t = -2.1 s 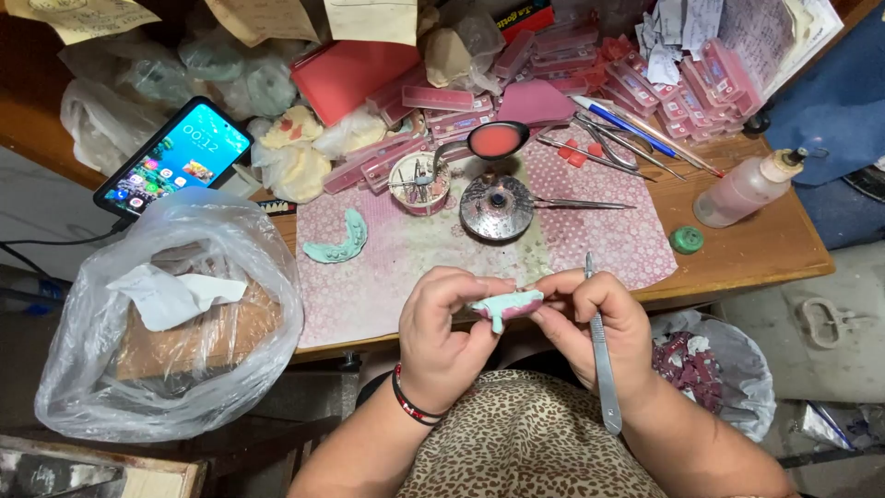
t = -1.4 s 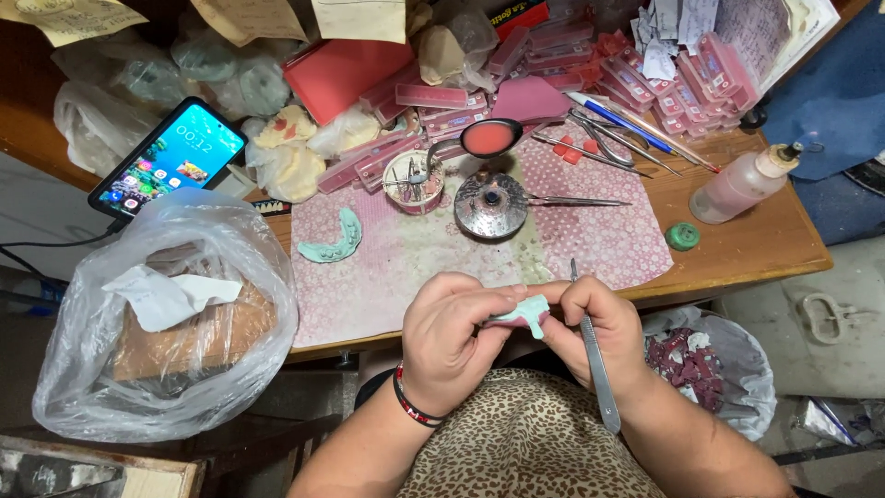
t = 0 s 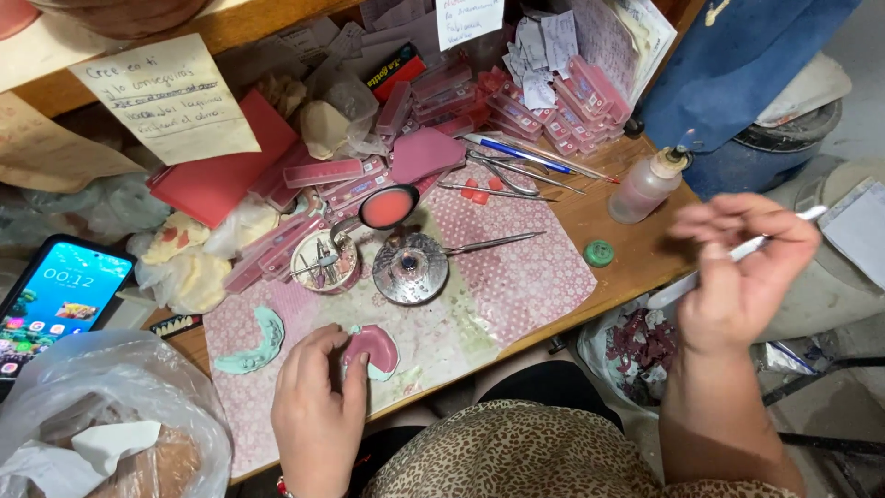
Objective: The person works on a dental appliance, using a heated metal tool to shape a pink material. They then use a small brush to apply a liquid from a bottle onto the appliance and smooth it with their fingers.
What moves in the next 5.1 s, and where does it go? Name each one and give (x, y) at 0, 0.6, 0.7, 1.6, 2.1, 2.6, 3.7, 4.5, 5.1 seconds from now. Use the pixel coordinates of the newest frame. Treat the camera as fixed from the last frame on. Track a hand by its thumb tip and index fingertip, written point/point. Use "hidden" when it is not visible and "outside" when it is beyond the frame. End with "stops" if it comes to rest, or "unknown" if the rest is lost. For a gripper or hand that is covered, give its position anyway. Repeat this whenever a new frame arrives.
flat metal scalpel: (736, 255) (514, 291) stops
thin metal wax spatula: (498, 192) (498, 192) (491, 193) (496, 263) (491, 256) (492, 255) (491, 257) (491, 258) (515, 360)
left hand: (353, 360)/(342, 340) (400, 372)/(371, 360) (397, 374)/(373, 363) (389, 371)/(371, 355) (395, 375)/(373, 357) (394, 376)/(375, 357) (396, 377)/(375, 357) (396, 377)/(375, 356) (430, 424)/(426, 369)
right hand: (717, 243)/(755, 230) (511, 215)/(504, 216) (503, 193)/(504, 193) (466, 262)/(457, 242) (479, 246)/(472, 248) (485, 247)/(476, 248) (484, 249)/(473, 250) (482, 248)/(473, 250) (489, 352)/(487, 340)

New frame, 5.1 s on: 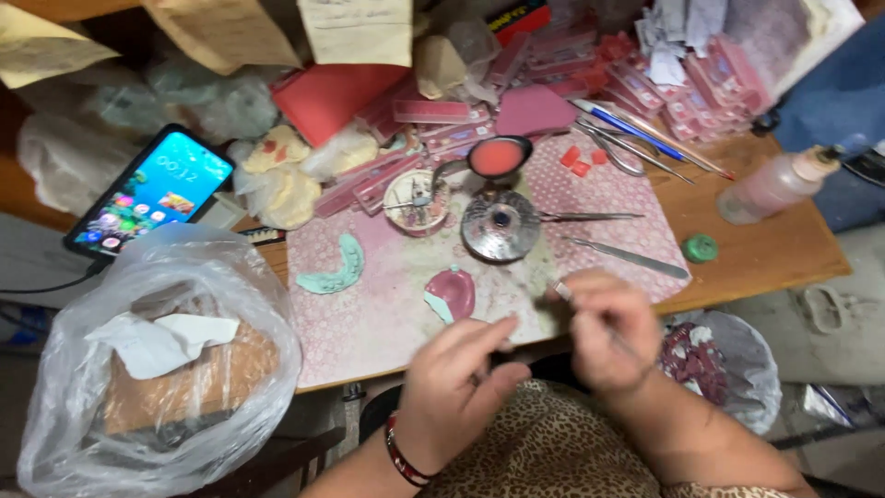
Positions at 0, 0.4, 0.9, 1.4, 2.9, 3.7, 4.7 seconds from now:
flat metal scalpel: (626, 256) (626, 256) (632, 265) outside hidden outside (627, 191)
thin metal wax spatula: (608, 332) (554, 349) (539, 360) (769, 383) (879, 408) (849, 406) (449, 363)
left hand: (523, 373)/(515, 321) (555, 343)/(569, 341) (552, 345)/(544, 367) (769, 396)/(727, 407) (863, 415)/(869, 404) (844, 416)/(841, 399) (446, 360)/(454, 347)
right hand: (584, 318)/(583, 306) (563, 402)/(572, 386) (643, 283)/(638, 272) (854, 427)/(853, 422) outside outside (640, 197)/(623, 187)

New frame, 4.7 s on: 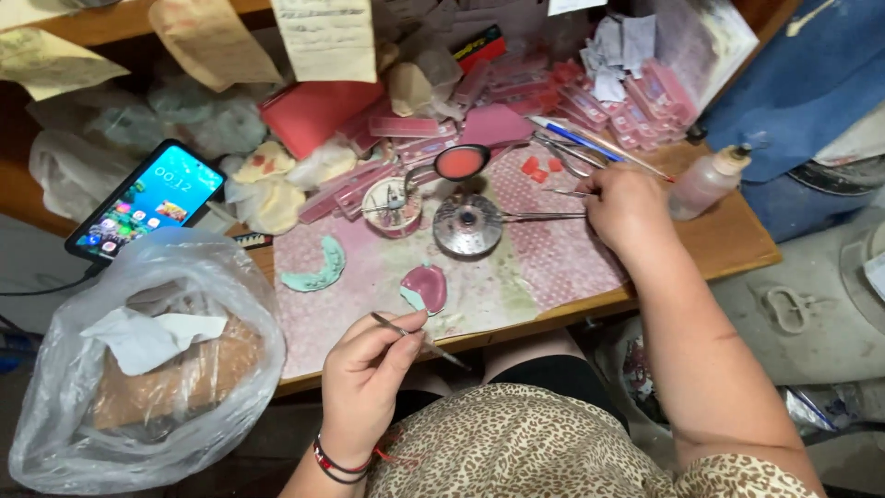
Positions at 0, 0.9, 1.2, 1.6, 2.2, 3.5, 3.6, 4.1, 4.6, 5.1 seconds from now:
thin metal wax spatula: (419, 340) (549, 236) (551, 236) (551, 239) (546, 237) (507, 287) (506, 286) (506, 299) (532, 277) (518, 318)
left hand: (416, 337)/(424, 327) (423, 316)/(406, 286) (436, 322)/(423, 283) (434, 317)/(423, 285) (433, 314)/(428, 285) stops
right hand: (596, 200)/(581, 192) (541, 227)/(530, 224) (540, 227)/(529, 224) (541, 229)/(529, 226) (538, 234)/(521, 222) (481, 279)/(474, 286) (482, 280)/(475, 286) (481, 287)/(477, 300) (499, 263)/(486, 263) (481, 305)/(473, 305)

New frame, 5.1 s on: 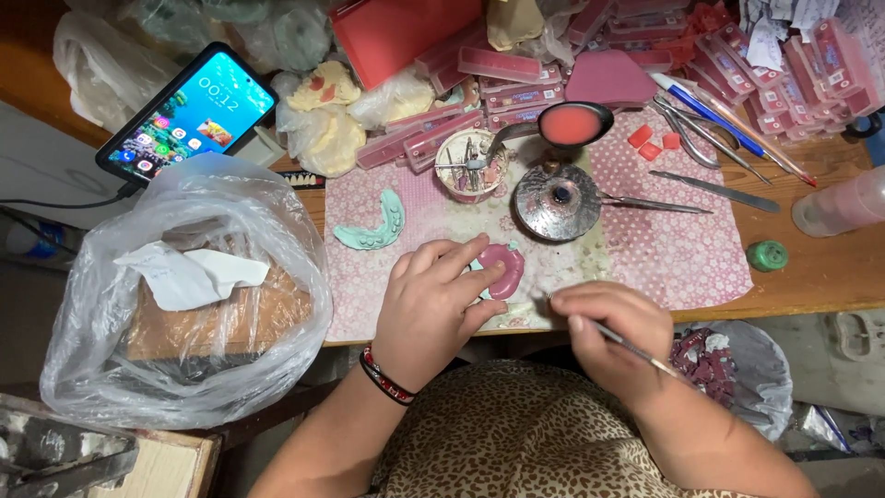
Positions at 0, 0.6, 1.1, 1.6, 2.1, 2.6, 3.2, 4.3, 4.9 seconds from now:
green dental cast with pink baseplate: (498, 271) (497, 271) (499, 272) (500, 271) (498, 273) (499, 274) (497, 276) (485, 334) (204, 281)
thin metal wax spatula: (611, 335) (589, 329) (641, 240) (648, 284) (608, 326) (598, 307) (689, 304) hidden hidden
left hand: (503, 305)/(503, 268) (506, 303)/(502, 271) (498, 311)/(497, 276) (503, 302)/(504, 280) (505, 302)/(503, 280) (502, 302)/(504, 283) (505, 306)/(503, 284) (489, 365)/(482, 338) (237, 297)/(206, 289)
right hand: (568, 310)/(555, 306) (556, 312)/(544, 318) (623, 235)/(605, 210) (593, 265)/(583, 249) (568, 307)/(558, 311) (562, 289)/(551, 293) (666, 293)/(642, 257) unknown

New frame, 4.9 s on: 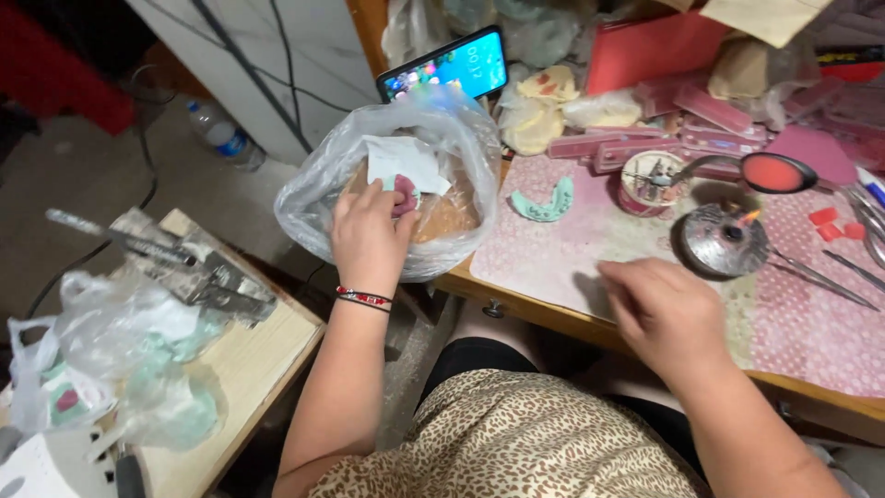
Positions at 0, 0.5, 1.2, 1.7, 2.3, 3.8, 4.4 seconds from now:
green horseshoe-shaped dental cast: (545, 208) (555, 205) (685, 327) (670, 321) stops
pink baseplate sheet: (813, 152) (813, 152) (822, 159) (815, 158) (878, 163) (767, 248) (767, 248)
left hand: (416, 218)/(399, 203) (545, 228)/(551, 207) (678, 322)/(698, 325) (650, 331)/(661, 320) (660, 342)/(662, 334) (713, 190)/(688, 191) (717, 197)/(684, 213)
right hand: (615, 286)/(604, 272) (656, 307)/(647, 299) (826, 201)/(849, 148) (831, 197)/(829, 164) outside (804, 258)/(836, 264) (804, 258)/(835, 265)

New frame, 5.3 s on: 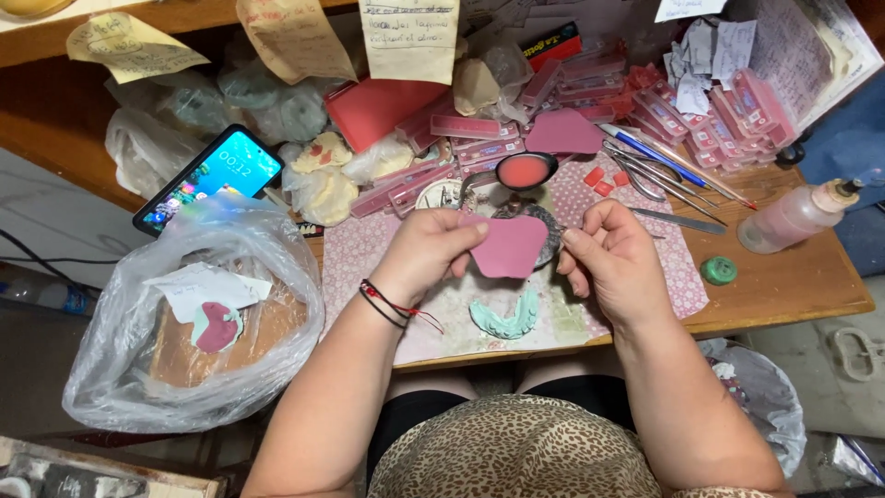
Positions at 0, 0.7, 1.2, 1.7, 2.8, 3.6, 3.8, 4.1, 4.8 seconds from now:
pink baseplate sheet: (506, 245) (522, 244) (533, 250) (564, 205) (501, 225) (558, 223) (531, 248) (541, 237) (538, 235)
left hand: (484, 226)/(486, 237) (491, 245)/(486, 246) (476, 218)/(458, 221) (473, 213)/(456, 222) (479, 231)/(479, 247) (499, 233)/(502, 226) (489, 223)/(492, 212) (459, 216)/(470, 219) (470, 201)/(452, 239)
right hand: (567, 232)/(585, 228) (581, 244)/(580, 237) (578, 248)/(593, 235) (592, 224)/(611, 215) (581, 225)/(604, 223) (587, 223)/(606, 215) (568, 235)/(589, 225) stops

